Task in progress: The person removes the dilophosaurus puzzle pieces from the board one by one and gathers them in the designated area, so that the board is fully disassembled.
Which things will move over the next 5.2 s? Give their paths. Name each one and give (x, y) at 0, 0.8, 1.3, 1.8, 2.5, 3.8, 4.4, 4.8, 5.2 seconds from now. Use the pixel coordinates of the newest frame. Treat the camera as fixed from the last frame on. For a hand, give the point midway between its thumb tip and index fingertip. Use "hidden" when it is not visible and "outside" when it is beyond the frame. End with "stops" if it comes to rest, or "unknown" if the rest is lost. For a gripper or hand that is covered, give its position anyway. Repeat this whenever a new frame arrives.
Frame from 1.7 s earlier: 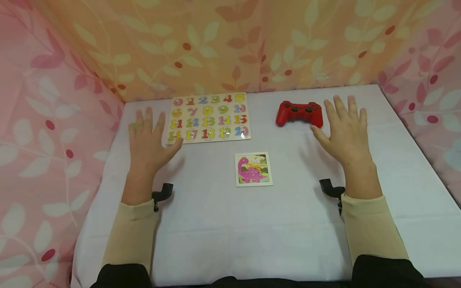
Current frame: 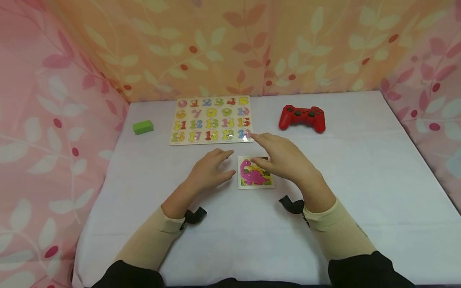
puzzle piece with pink dinosaur head: (246, 164) (246, 164) (246, 164) (246, 164) (255, 149) (282, 155) stops
left hand: (233, 163) (240, 175) stops
right hand: (250, 150) (244, 165) (244, 164) (246, 163) (258, 150) (285, 154) (286, 152) (287, 145) (272, 146)

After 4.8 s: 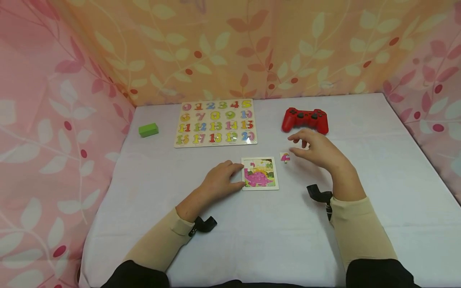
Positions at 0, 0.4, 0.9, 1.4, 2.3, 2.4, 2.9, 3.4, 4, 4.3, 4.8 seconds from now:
mostly white puzzle piece with pink tip: (258, 164) (258, 164) (258, 164) (258, 164) (257, 164) (257, 164) (257, 163) (258, 163) (263, 154) (276, 145) (296, 147)
right hand: (290, 146) (276, 147) (260, 158) (259, 166) (259, 165) (259, 165) (258, 165) (259, 165) (264, 156) (280, 146) (301, 147)

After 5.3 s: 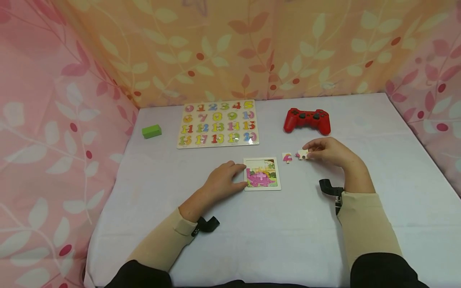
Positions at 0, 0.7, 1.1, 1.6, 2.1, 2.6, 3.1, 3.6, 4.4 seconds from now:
corner puzzle piece with green leaves: (270, 164) (270, 164) (270, 164) (270, 164) (270, 164) (270, 165) (270, 163) (278, 153) (306, 144)
right hand: (305, 153) (305, 147) (294, 144) (268, 162) (266, 169) (267, 167) (268, 165) (277, 153) (306, 140)

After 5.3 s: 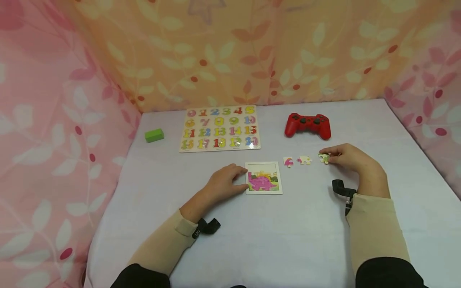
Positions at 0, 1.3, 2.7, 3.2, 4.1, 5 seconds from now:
pink and green edge puzzle piece: (254, 178) (254, 178) (254, 178) (255, 176) (255, 175) (280, 150)
right hand: (325, 157) (310, 138) (254, 179) (256, 180) (254, 178) (280, 155)

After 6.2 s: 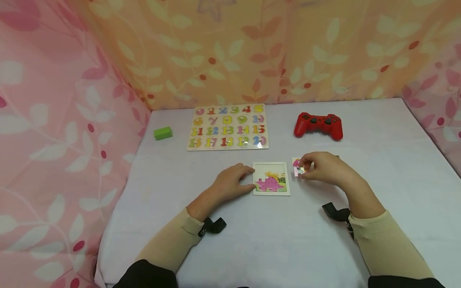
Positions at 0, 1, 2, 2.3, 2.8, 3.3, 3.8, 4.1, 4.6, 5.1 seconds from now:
pink and yellow puzzle piece: (272, 178) (272, 178) (272, 178) (272, 178) (272, 176) (270, 175) (269, 174) (273, 169) (291, 158) (326, 147)
right hand: (302, 173) (301, 162) (271, 178) (270, 178) (271, 177) (269, 177) (268, 176) (273, 169) (294, 156) (331, 144)

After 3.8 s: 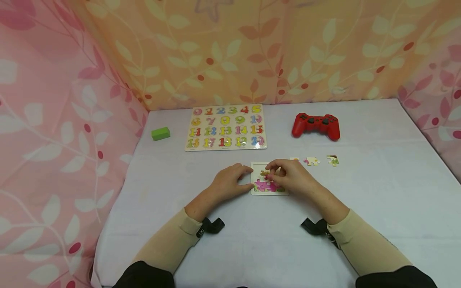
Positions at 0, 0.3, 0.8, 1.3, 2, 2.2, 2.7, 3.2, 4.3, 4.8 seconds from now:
pink and yellow puzzle piece: (267, 174) (271, 169) (289, 157) (323, 147) (324, 169) (317, 174) (315, 175) (315, 175) hidden hidden
right hand: (266, 176) (271, 169) (292, 156) (329, 144) (328, 166) (322, 171) (319, 172) (322, 152) (278, 181) (281, 180)

